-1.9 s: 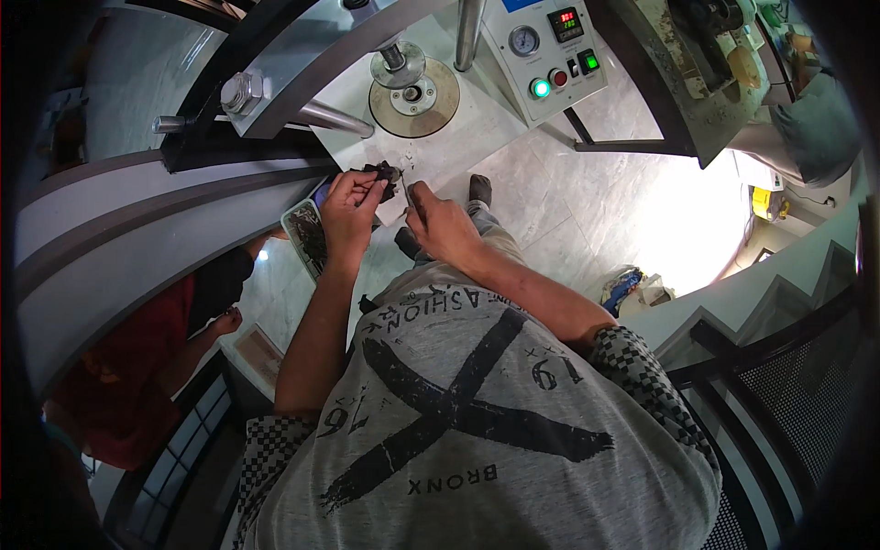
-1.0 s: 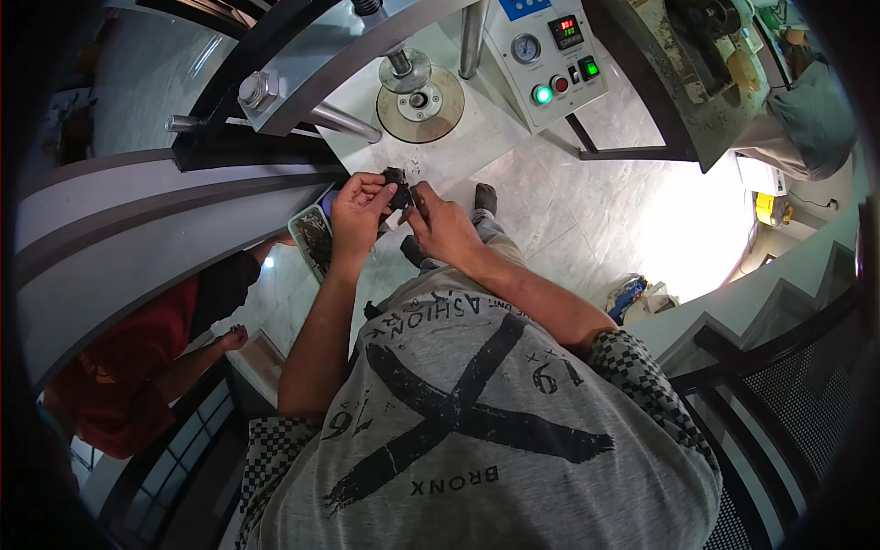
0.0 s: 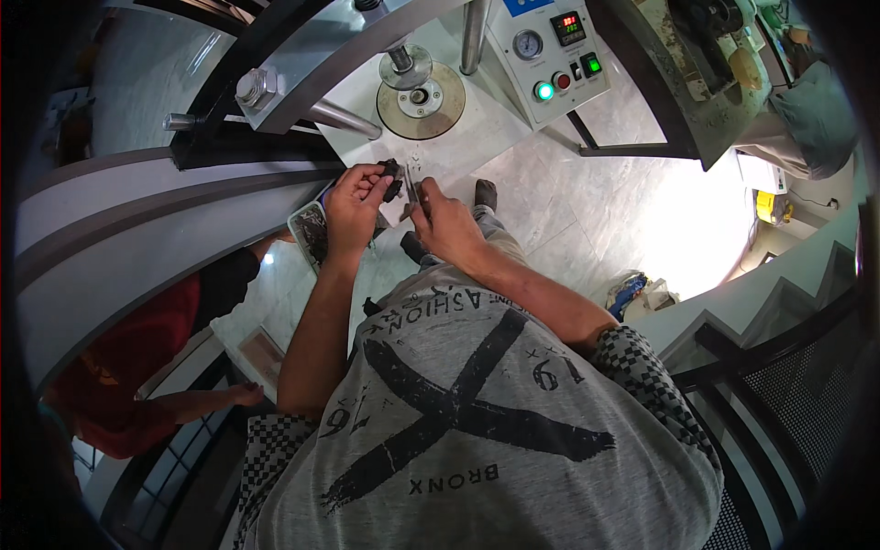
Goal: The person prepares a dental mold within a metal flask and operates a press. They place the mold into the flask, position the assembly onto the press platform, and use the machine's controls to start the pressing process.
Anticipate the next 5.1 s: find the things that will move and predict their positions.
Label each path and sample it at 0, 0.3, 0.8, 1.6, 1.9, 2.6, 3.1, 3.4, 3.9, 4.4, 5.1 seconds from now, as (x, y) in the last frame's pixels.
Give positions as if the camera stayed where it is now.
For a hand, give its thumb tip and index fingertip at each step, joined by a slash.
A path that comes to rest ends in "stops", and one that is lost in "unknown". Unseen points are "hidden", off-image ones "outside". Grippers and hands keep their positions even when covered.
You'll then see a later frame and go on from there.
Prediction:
black cloth rag: (390, 177) (392, 179) (384, 189) (389, 179) (390, 180) (387, 186) (383, 173) (383, 175) (383, 174) (380, 171) (368, 180)
metal tweezers: (410, 187) (409, 190) (417, 184) (407, 194) (405, 198) (412, 192) (402, 190) (408, 196) (408, 192) (406, 182) (470, 181)
left hand: (388, 181)/(385, 170) (389, 180)/(384, 175) (380, 188)/(374, 181) (388, 184)/(382, 173) (389, 182)/(381, 175) (382, 187)/(373, 180) (384, 179)/(381, 168) (382, 177)/(377, 172) (382, 179)/(377, 170) (379, 179)/(377, 168) (364, 184)/(358, 175)
right hand: (415, 208)/(423, 195) (411, 210)/(418, 198) (417, 206)/(426, 193) (408, 213)/(414, 199) (408, 214)/(415, 198) (411, 212)/(420, 203) (405, 211)/(412, 196) (411, 214)/(417, 197) (413, 210)/(419, 191) (415, 205)/(418, 188) (480, 198)/(481, 196)

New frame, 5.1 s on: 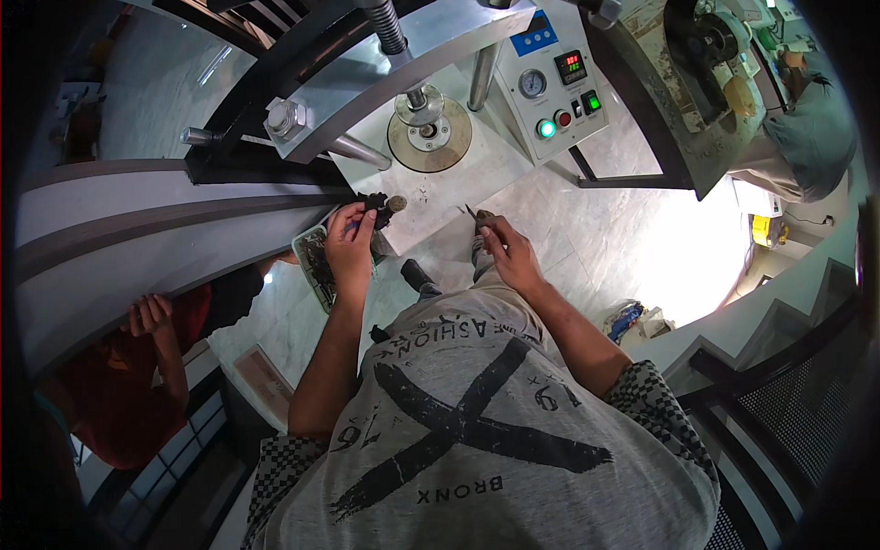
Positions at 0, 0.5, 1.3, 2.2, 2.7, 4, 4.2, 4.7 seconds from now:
metal tweezers: (473, 214) (446, 226) (408, 220) stops
left hand: (371, 213)/(366, 205) (379, 216)/(371, 208) (390, 215)/(383, 201) (382, 219)/(380, 199) (383, 217)/(381, 206) (381, 219)/(380, 207) stops
right hand: (483, 231)/(483, 230) (456, 243)/(459, 242) (417, 238)/(424, 225) (415, 238)/(423, 227) (411, 247)/(420, 240) (412, 241)/(419, 229) stops

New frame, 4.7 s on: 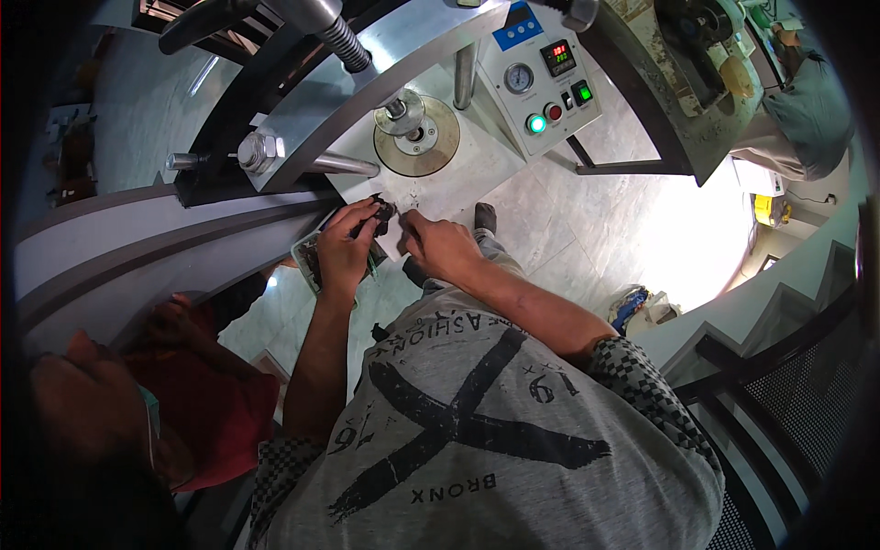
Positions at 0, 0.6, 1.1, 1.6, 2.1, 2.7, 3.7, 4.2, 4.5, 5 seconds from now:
left hand: (372, 222)/(375, 206) (361, 222)/(351, 207) (378, 224)/(371, 213) (381, 231)/(368, 213) (383, 241)/(371, 217) (383, 221)/(368, 206) (369, 219)/(358, 207) (379, 217)/(367, 202) (379, 221)/(367, 205) (395, 225)/(383, 205)

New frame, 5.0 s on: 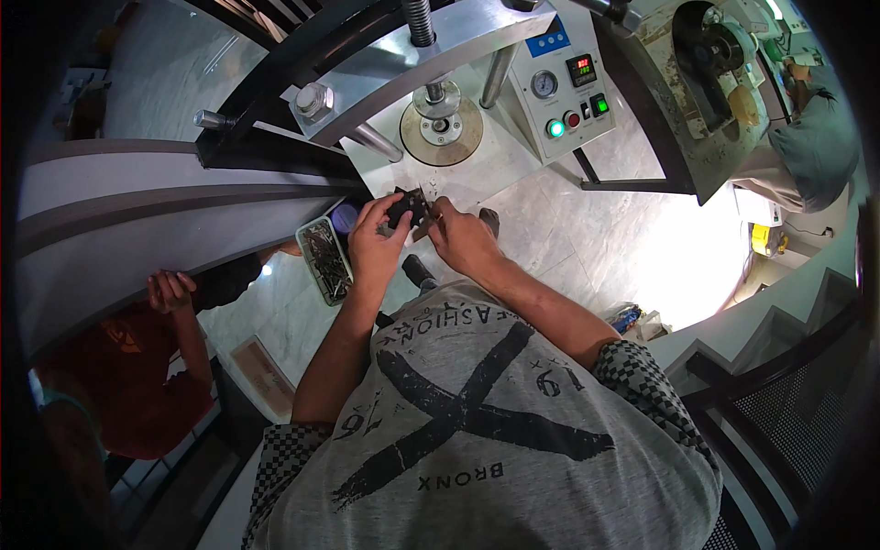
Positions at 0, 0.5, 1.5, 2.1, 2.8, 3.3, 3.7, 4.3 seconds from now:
black cloth rag: (404, 208) (386, 215) (403, 214) (396, 211) (398, 216) (399, 215) (389, 219) (400, 212)
left hand: (408, 215)/(399, 194) (390, 218)/(379, 203) (402, 221)/(397, 209) (399, 216)/(389, 198) (402, 226)/(398, 214) (401, 226)/(395, 212) (391, 224)/(380, 214) (401, 220)/(389, 204)

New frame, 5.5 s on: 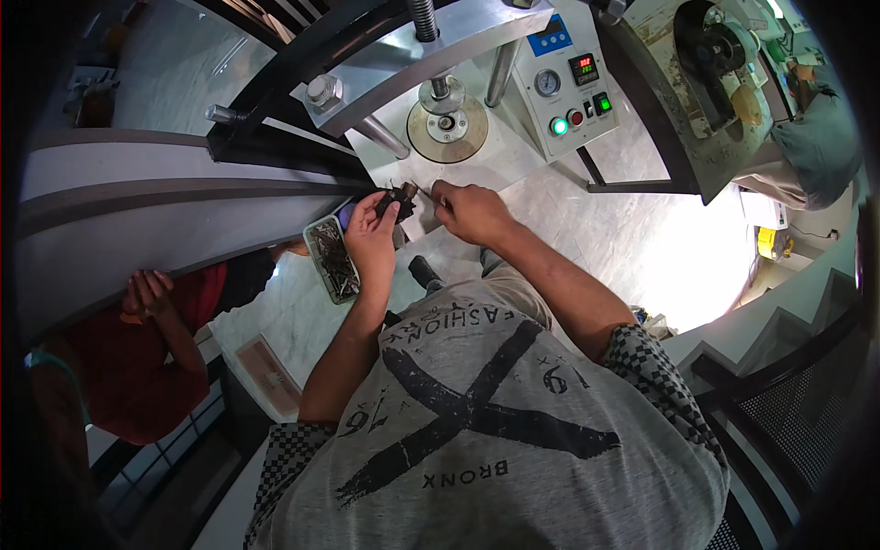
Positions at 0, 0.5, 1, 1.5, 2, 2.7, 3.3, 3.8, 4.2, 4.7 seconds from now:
metal tweezers: (425, 194) (418, 207) (423, 213) (424, 214) (425, 213) (456, 145) (458, 150) (460, 147) (473, 129) (462, 134)
left hand: (395, 206)/(384, 194) (401, 209)/(396, 196) (402, 219)/(400, 206) stops
right hand: (439, 211)/(442, 200) (431, 225)/(434, 215) (430, 228)/(434, 213) (431, 232)/(435, 215) (435, 228)/(436, 212) (470, 151)/(475, 148) (467, 157)/(469, 154) (464, 152)/(469, 153) (482, 136)/(487, 140) (468, 140)/(478, 143)

